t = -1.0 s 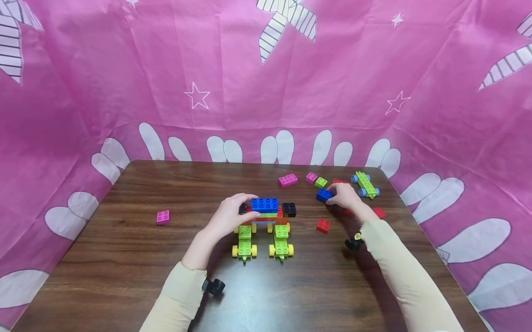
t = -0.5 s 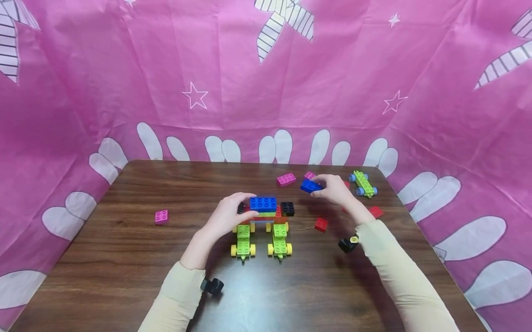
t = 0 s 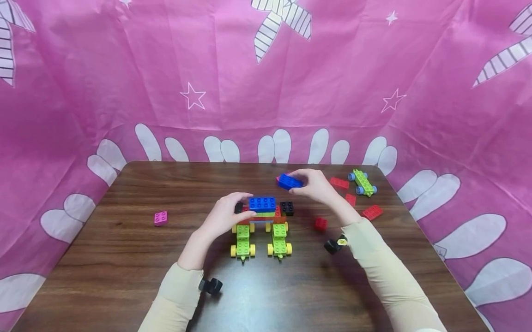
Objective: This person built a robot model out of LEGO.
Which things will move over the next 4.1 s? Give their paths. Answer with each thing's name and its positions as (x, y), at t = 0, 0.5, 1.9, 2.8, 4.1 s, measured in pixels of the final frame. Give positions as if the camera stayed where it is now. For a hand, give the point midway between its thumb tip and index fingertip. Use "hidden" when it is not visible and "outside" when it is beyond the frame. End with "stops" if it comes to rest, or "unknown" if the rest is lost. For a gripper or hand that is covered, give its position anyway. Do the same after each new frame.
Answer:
blue LEGO brick: (290, 183) (270, 189) (262, 198) stops
right hand: (294, 184) (274, 191) (265, 200) stops

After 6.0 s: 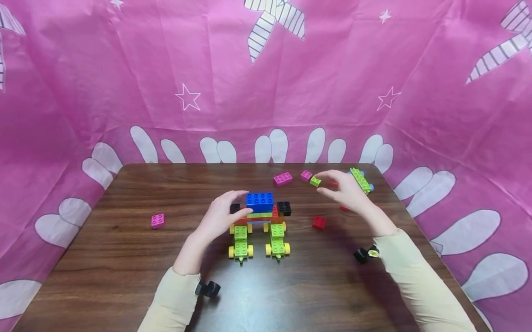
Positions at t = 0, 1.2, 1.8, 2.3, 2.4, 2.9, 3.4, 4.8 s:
long red LEGO brick: (344, 207) (346, 202) (345, 201) (342, 202) (341, 202) (338, 201) (337, 201) (305, 180)
right hand: (323, 184) (352, 199) (352, 203) (347, 201) (346, 201) (343, 201) (345, 203) (313, 182)

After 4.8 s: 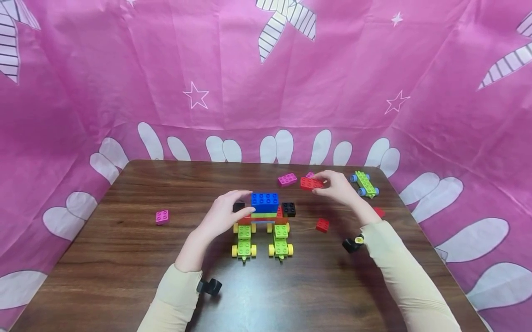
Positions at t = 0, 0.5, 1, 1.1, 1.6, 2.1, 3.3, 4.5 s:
long red LEGO brick: (312, 184) (283, 175) (258, 188) (256, 190) (250, 195) stops
left hand: (258, 203) (246, 193) (246, 188) (248, 189) (255, 196) (256, 198) (263, 196) (268, 195)
right hand: (319, 184) (288, 178) (264, 189) (261, 192) (256, 197) (261, 198) (265, 202) (266, 203)

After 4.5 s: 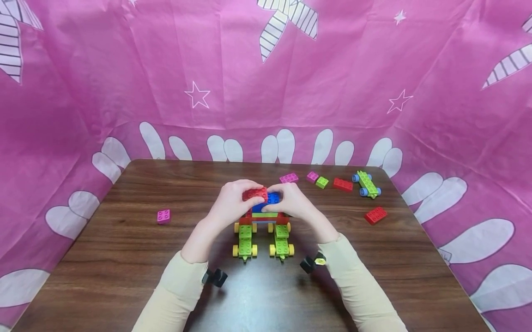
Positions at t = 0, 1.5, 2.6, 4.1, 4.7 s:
right hand: (267, 203) (267, 203) (266, 203) (295, 192) (337, 180)

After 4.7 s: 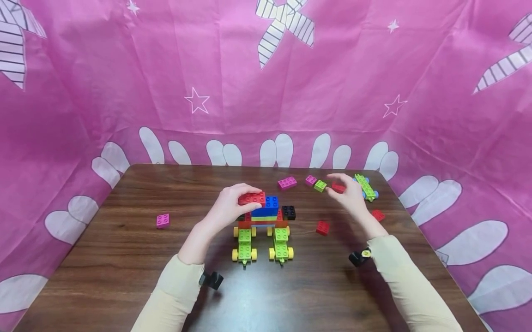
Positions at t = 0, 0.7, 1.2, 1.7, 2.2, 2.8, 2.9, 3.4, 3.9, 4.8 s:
long red LEGO brick: (339, 187) (338, 186) (338, 186) (338, 186) (337, 189) (335, 193) (334, 193) (334, 194) (333, 190) (309, 179)
right hand: (335, 183) (344, 185) (344, 187) (346, 187) (348, 189) (345, 193) (344, 194) (341, 195) (341, 192) (310, 180)

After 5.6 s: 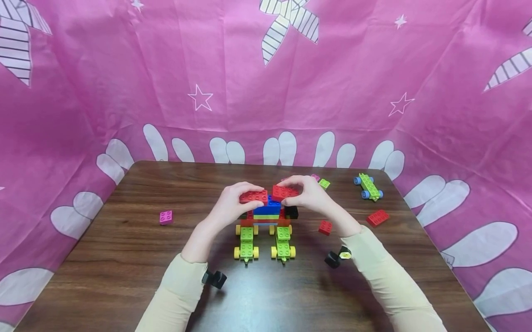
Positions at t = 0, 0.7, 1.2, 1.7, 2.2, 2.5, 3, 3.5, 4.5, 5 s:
right hand: (284, 194) (279, 198) (280, 200) (275, 200) (276, 199) (275, 200) (275, 200) (276, 200) (314, 192) (350, 198)

